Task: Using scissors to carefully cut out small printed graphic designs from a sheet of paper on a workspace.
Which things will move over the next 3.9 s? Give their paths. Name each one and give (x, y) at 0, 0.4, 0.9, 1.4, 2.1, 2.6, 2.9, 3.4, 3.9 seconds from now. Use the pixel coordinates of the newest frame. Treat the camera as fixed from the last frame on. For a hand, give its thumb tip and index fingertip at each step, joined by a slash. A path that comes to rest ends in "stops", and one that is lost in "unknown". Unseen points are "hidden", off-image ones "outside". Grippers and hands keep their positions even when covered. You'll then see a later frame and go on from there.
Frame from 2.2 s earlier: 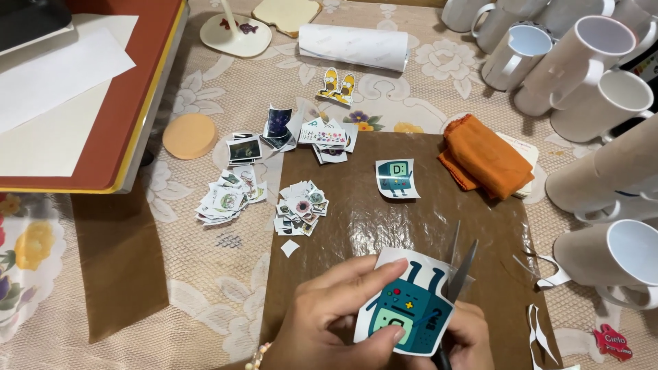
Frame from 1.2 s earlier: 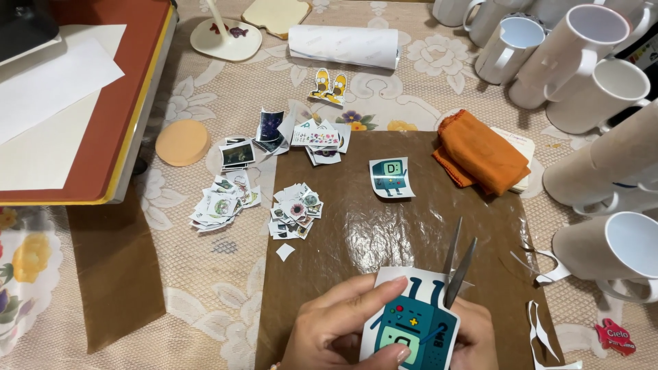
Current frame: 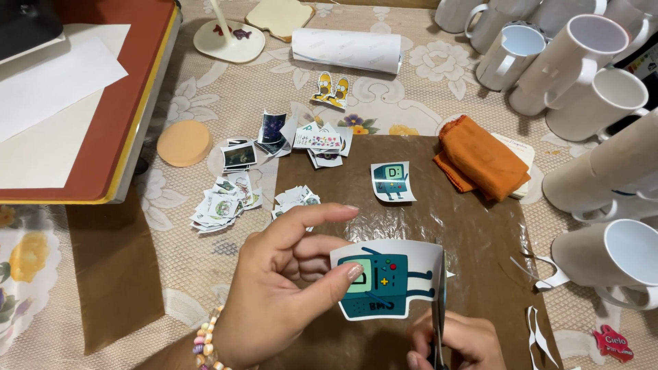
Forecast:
teal BMO robot sticker: (385, 280) (384, 274) (388, 295) (389, 298) (394, 301) (395, 301) (391, 298) (391, 296) (396, 301)
black-handled scissors: (438, 324) (432, 318) (433, 328) (433, 338) (432, 342) (436, 338) (436, 333) (438, 326) (440, 323)
left hand: (360, 273)/(353, 215) (390, 296)/(396, 264) (398, 309)/(384, 328) (396, 316)/(369, 333) (399, 322)/(386, 328) (403, 321)/(385, 330) (402, 315)/(375, 332) (403, 315)/(375, 328) (410, 321)/(377, 334)
right hand: (401, 349)/(422, 362) (395, 343)/(414, 359) (397, 351)/(418, 362) (398, 361)/outside (401, 363)/(405, 355) (401, 359)/(424, 367) (399, 356)/(421, 366) (399, 348)/(420, 366) (401, 349)/(419, 361)

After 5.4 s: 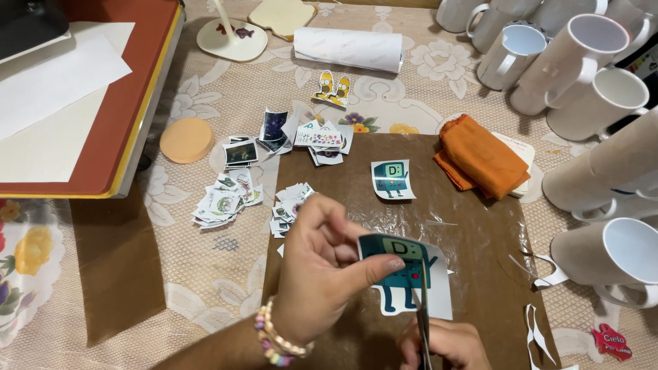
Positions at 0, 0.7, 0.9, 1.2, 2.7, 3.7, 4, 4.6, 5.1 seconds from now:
teal BMO robot sticker: (405, 273) (410, 274) (412, 274) (418, 277) (417, 273) (409, 280) (409, 286) (402, 283) (402, 293)
black-handled scissors: (425, 329) (428, 325) (428, 326) (428, 327) (432, 322) (429, 320) (433, 316) (432, 314) (436, 306)
left hand: (395, 265)/(348, 242) (397, 294)/(399, 245) (397, 291)/(402, 248) (402, 290)/(412, 250) (405, 293)/(403, 245) (397, 274)/(409, 271) (399, 285)/(413, 274) (399, 288)/(410, 278) (408, 310)/(403, 282)
right hand: (398, 369)/outside (393, 362)/(414, 364) (394, 363)/(414, 365) (396, 365)/(417, 369) (404, 365)/(413, 360) (400, 355)/(414, 360) (402, 351)/(420, 357) (402, 348)/(420, 359) (406, 342)/(418, 339)

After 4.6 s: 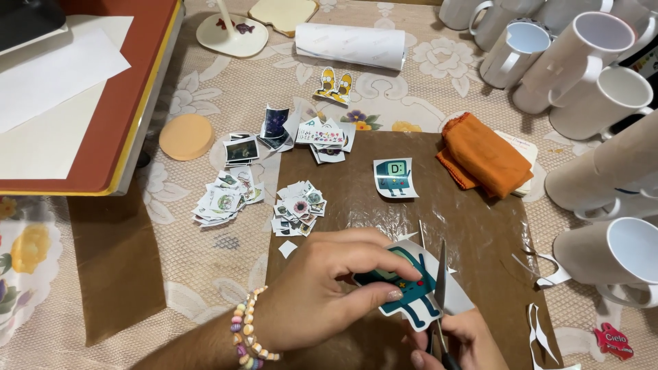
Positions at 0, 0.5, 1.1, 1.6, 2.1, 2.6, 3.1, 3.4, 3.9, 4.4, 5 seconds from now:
teal BMO robot sticker: (409, 283) (408, 292) (413, 297) (418, 293) (411, 287) (409, 279) (409, 277) (417, 290) (412, 293) (411, 295) (411, 298)
black-handled scissors: (436, 313) (441, 305) (445, 301) (450, 307) (446, 314) (444, 319) (445, 322) (447, 326) (444, 323) stops
left hand: (405, 288)/(417, 278) (414, 309)/(409, 281) (414, 316)/(408, 286) (406, 305)/(403, 285) (393, 283)/(396, 265) (392, 268)/(402, 238) (397, 269)/(410, 230) (404, 280)/(424, 247) (400, 282)/(418, 250) (400, 287)/(417, 251) (400, 292)/(416, 255)
right hand: (406, 347)/(424, 359) (410, 342)/(422, 338) (418, 337)/(433, 319) (407, 340)/(425, 357) (408, 351)/(434, 365) (409, 358)/(424, 354) (413, 345)/(427, 358) (411, 348)/(422, 348) (408, 352)/(422, 353) (409, 354)/(415, 347) (408, 356)/(401, 307)

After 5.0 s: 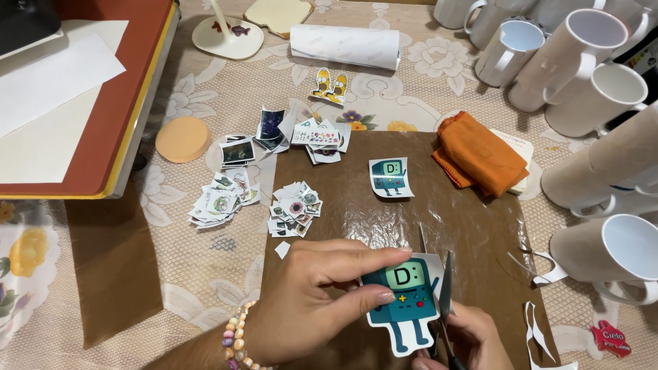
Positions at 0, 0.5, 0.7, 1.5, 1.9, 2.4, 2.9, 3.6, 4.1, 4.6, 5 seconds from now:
teal BMO robot sticker: (403, 299) (416, 297) (433, 299) (464, 300) (442, 295) (421, 302) (420, 298) (418, 298) (419, 307) (423, 309) (427, 305)
black-handled scissors: (441, 321) (454, 315) (468, 311) (545, 309) (518, 299) (451, 328) (450, 324) (449, 322) (452, 327) (456, 322) (458, 312)
left hand: (392, 293)/(408, 255) (405, 297)/(406, 256) (421, 297)/(423, 257) (449, 292)/(464, 264) (428, 294)/(442, 263) (411, 295)/(424, 261) (413, 290)/(428, 257) (411, 291)/(426, 258) (406, 301)/(423, 267) (412, 306)/(423, 270) (416, 308)/(419, 266)
right hand: (404, 356)/(397, 307) (419, 349)/(414, 319) (428, 350)/(430, 318) (486, 327)/(500, 305) (452, 313)/(473, 298) (416, 363)/(413, 341) (416, 350)/(412, 336) (416, 347)/(412, 338) (418, 353)/(408, 320) (432, 356)/(409, 321) (434, 350)/(412, 321)

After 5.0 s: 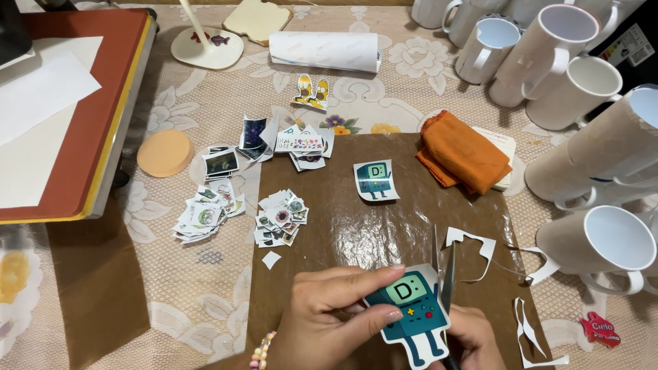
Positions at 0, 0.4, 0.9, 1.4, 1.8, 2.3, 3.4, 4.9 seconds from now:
teal BMO robot sticker: (410, 311) (412, 315) (413, 316) (407, 318) (390, 299) (386, 285) (397, 296) (407, 316)
black-handled scissors: (444, 316) (444, 313) (445, 313) (444, 314) (437, 313) (432, 317) (430, 333) (447, 311)
left hand: (399, 315)/(401, 272) (402, 319)/(402, 276) (402, 320)/(403, 279) (396, 318)/(397, 266) (384, 286)/(372, 215) (387, 267)/(377, 194) (408, 286)/(430, 203) (395, 309)/(410, 236)
right hand: (421, 356)/(400, 326) (421, 357)/(397, 319) (412, 356)/(399, 313) (412, 357)/(396, 314) (402, 348)/(428, 360) (398, 357)/(430, 367) outside (411, 351)/(409, 334)

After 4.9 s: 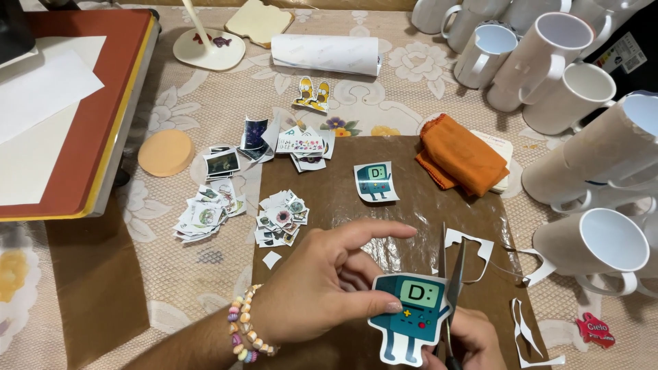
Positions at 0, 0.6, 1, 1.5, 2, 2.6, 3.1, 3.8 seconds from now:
teal BMO robot sticker: (410, 313) (411, 318) (412, 326) (406, 315) (387, 292) (377, 286) (397, 273) (409, 276)
black-handled scissors: (448, 310) (449, 308) (449, 319) (449, 315) (440, 315) (431, 322) (441, 314) (451, 312)
left hand: (399, 307)/(413, 236) (399, 312)/(415, 239) (404, 325)/(421, 245) (398, 305)/(414, 229) (390, 278)/(396, 201) (387, 273)/(405, 194) (393, 296)/(399, 194) (439, 291)/(439, 277)
right hand: (412, 349)/(410, 333) (416, 343)/(404, 311) (422, 350)/(408, 315) (412, 343)/(411, 337) (405, 348)/(431, 364) (402, 366)/(432, 369) (402, 355)/(427, 364) (408, 343)/(427, 356)

